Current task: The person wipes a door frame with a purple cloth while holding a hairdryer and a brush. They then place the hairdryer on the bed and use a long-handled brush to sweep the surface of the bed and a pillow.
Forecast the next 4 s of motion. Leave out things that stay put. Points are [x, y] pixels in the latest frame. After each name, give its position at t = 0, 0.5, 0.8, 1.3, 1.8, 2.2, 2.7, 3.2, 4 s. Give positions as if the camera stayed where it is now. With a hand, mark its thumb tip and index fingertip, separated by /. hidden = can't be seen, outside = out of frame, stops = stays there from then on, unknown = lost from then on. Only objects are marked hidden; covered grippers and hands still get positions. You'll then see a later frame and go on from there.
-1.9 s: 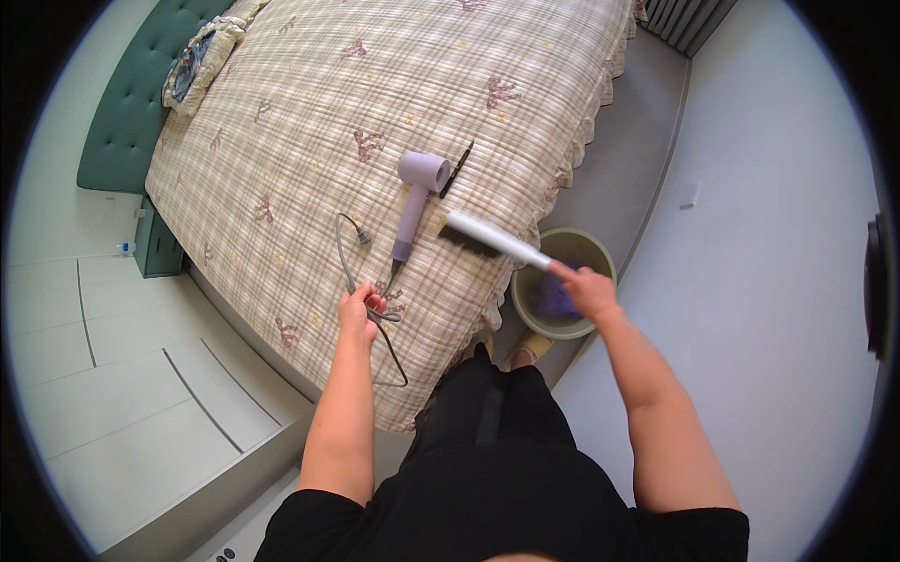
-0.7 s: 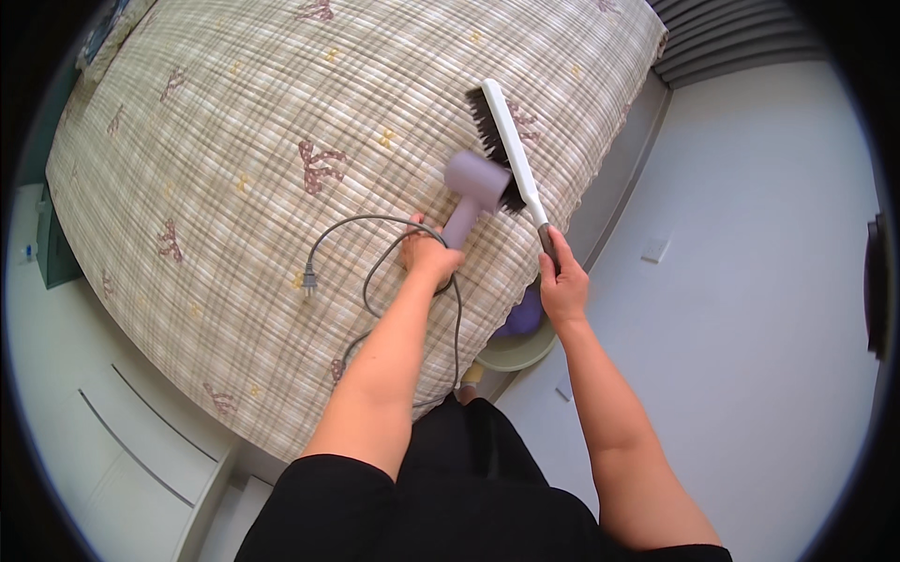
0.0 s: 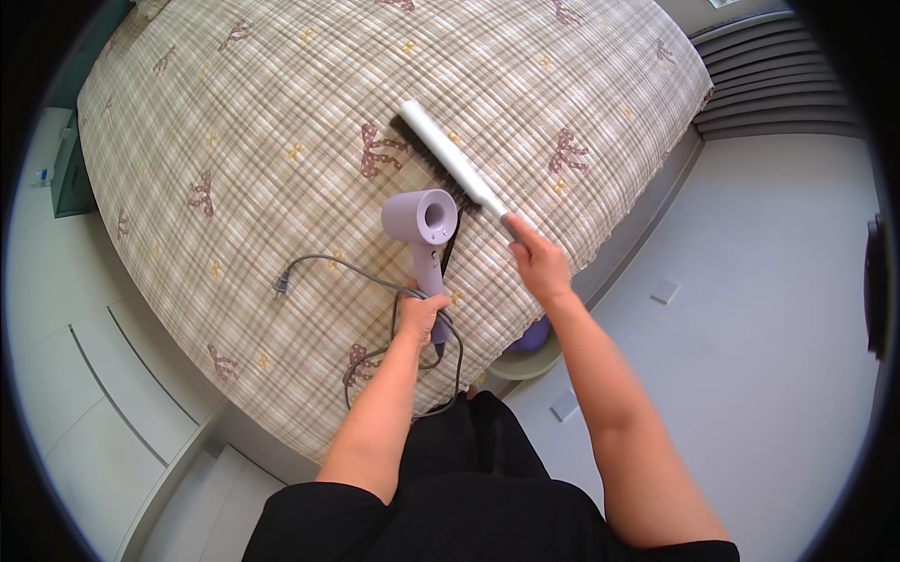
white long-handled brush: [451, 162] [631, 186] [508, 189] [690, 217] [549, 241] [685, 153] [501, 146] [645, 105] [556, 102]
lilac hairdryer with cord: [423, 240] [493, 240] [447, 252] [397, 288] [421, 245] [423, 227] [424, 234] [430, 232] [433, 224]
thin black comb: [450, 244] [458, 239] [409, 260] [382, 323] [414, 283] [415, 258] [415, 265] [421, 264] hidden
left hand: [446, 300]/[438, 287] [471, 295]/[459, 276] [441, 311]/[426, 295] [432, 340]/[422, 341] [460, 278]/[455, 281] [469, 257]/[459, 262] [474, 263]/[462, 267] stops
right hand: [519, 246]/[519, 220] [622, 253]/[636, 237] [565, 274]/[569, 249] [666, 267]/[673, 259] [609, 279]/[601, 264] [677, 205]/[685, 196] [584, 210]/[564, 187] [651, 162]/[656, 143] [591, 190]/[595, 170]

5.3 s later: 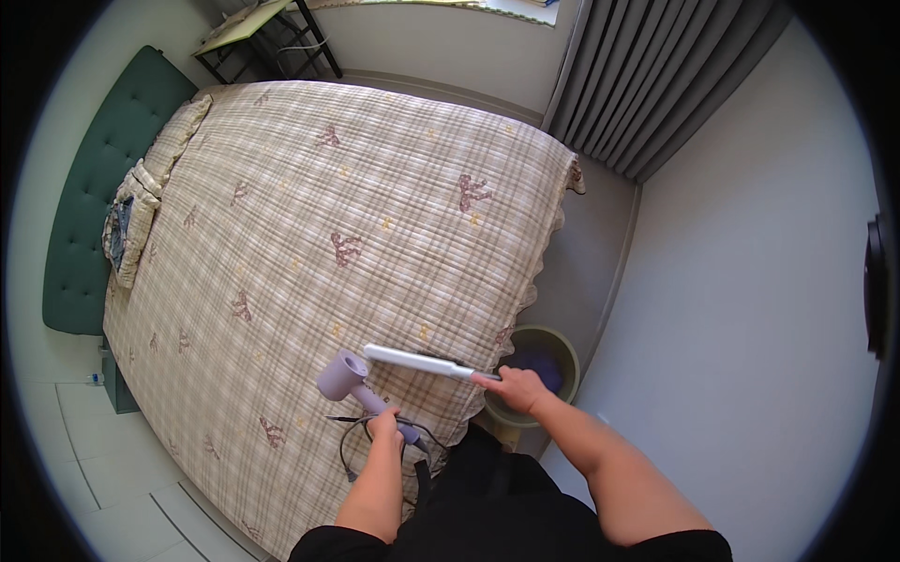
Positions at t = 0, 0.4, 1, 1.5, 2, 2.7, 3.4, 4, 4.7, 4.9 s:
white long-handled brush: [422, 362] [541, 210] [355, 271] [394, 216] [478, 158] [409, 297] [569, 229] [604, 245] [464, 246] [464, 227]
lilac hairdryer with cord: [354, 386] [367, 358] [383, 361] [385, 357] [388, 356] [367, 354] [442, 302] [438, 302] [444, 309] [447, 313]
thin black comb: [346, 419] [352, 385] [368, 384] [370, 378] [373, 378] [353, 381] [418, 315] [413, 314] [419, 319] [423, 323]
left hand: [395, 409]/[389, 412] [397, 387]/[394, 391] [410, 389]/[396, 396] [410, 383]/[397, 390] [412, 385]/[398, 392] [396, 386]/[389, 395] [455, 345]/[439, 336] [454, 346]/[432, 338] [459, 348]/[442, 339] [459, 350]/[443, 341]
right hand: [504, 385]/[475, 375] [560, 272]/[557, 246] [422, 313]/[406, 291] [453, 256]/[439, 234] [503, 200]/[507, 181] [492, 312]/[470, 299] [596, 292]/[603, 273] [618, 312]/[625, 300] [537, 290]/[527, 269] [543, 257]/[521, 242]

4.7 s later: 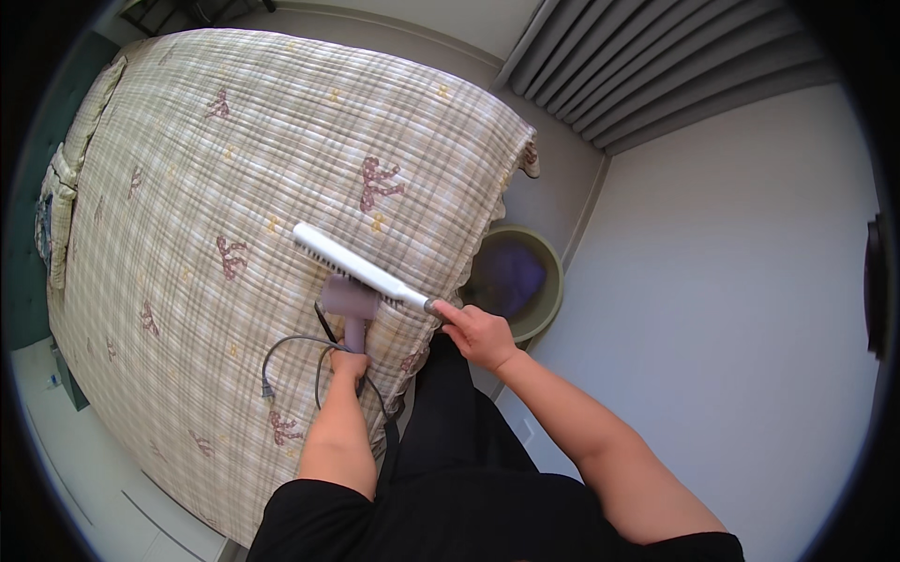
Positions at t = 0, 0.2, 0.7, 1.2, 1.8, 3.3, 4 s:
white long-handled brush: [360, 268] [365, 236] [543, 74] [354, 183] [424, 99] [517, 69] [414, 116]
lilac hairdryer with cord: [353, 311] [356, 316] [361, 334] [371, 337] [373, 334] [357, 206] [365, 189]
thin black comb: [325, 325] [329, 329] [333, 346] [343, 347] [344, 342] [345, 244] [364, 220]
left hand: [369, 360]/[352, 344] [368, 363]/[352, 347] [374, 379]/[360, 366] [379, 380]/[364, 369] [377, 379]/[363, 364] [412, 232]/[402, 237] [419, 181]/[412, 200]
right hand: [451, 328]/[439, 304] [466, 279]/[437, 260] [558, 151]/[565, 127] [457, 222]/[433, 204] [491, 157]/[482, 129] [562, 125]/[566, 120] [506, 133]/[488, 113]

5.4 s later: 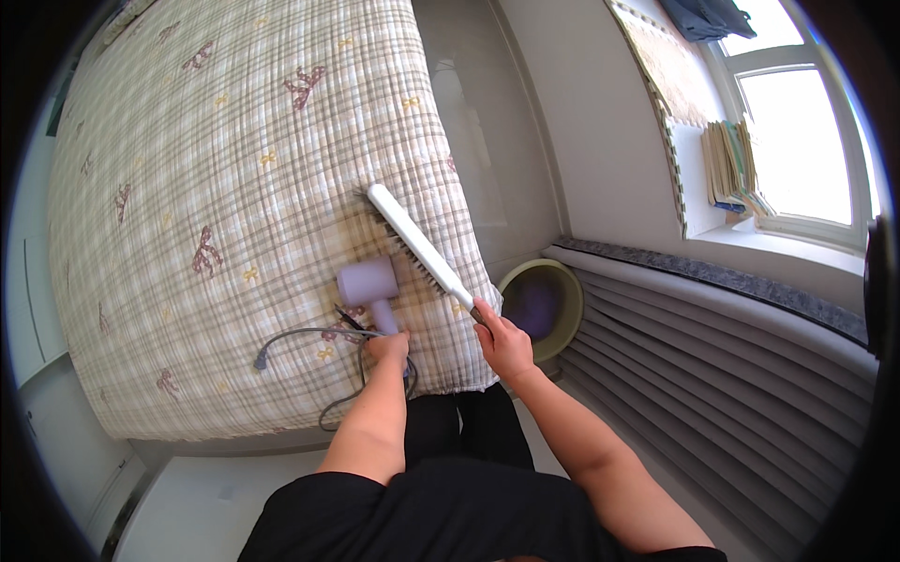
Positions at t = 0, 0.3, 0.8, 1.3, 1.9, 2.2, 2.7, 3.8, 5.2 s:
white long-handled brush: [416, 247] [360, 218] [477, 133] [461, 180] [435, 233] [435, 232] [414, 238] [313, 247] [560, 117]
lilac hairdryer with cord: [374, 294] [375, 294] [359, 296] [351, 292] [348, 297] [353, 298] [359, 301] [381, 296] [372, 248]
thin black comb: [350, 320] [353, 321] [339, 321] [334, 320] [330, 324] [337, 325] [341, 326] [358, 322] [355, 278]
left hand: [405, 331]/[378, 340] [407, 333]/[378, 339] [397, 335]/[379, 341] [389, 332]/[379, 335] [388, 335]/[370, 340] [393, 336]/[376, 343] [397, 337]/[379, 342] [410, 336]/[381, 345] [417, 280]/[397, 291]
right hand: [476, 327]/[478, 297] [444, 269]/[428, 246] [504, 218]/[507, 191] [503, 257]/[503, 231] [492, 301]/[487, 272] [494, 301]/[490, 271] [494, 302]/[485, 273] [415, 243]/[383, 234] [593, 177]/[592, 158]

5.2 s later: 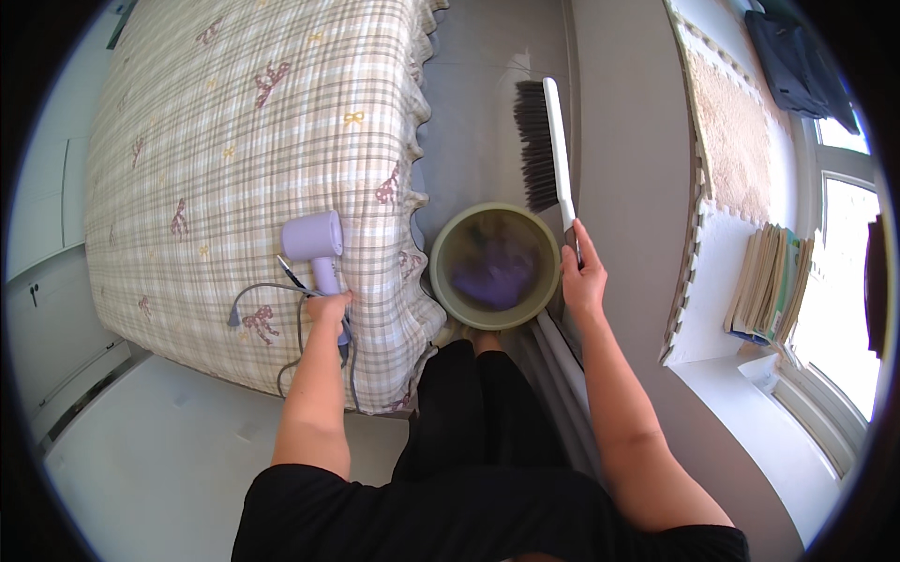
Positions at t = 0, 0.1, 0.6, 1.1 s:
white long-handled brush: [550, 159] [559, 170] [561, 182] [527, 170]
right hand: [568, 249]/[578, 223] [569, 264]/[581, 239] [575, 282]/[587, 255] [556, 275]/[564, 246]

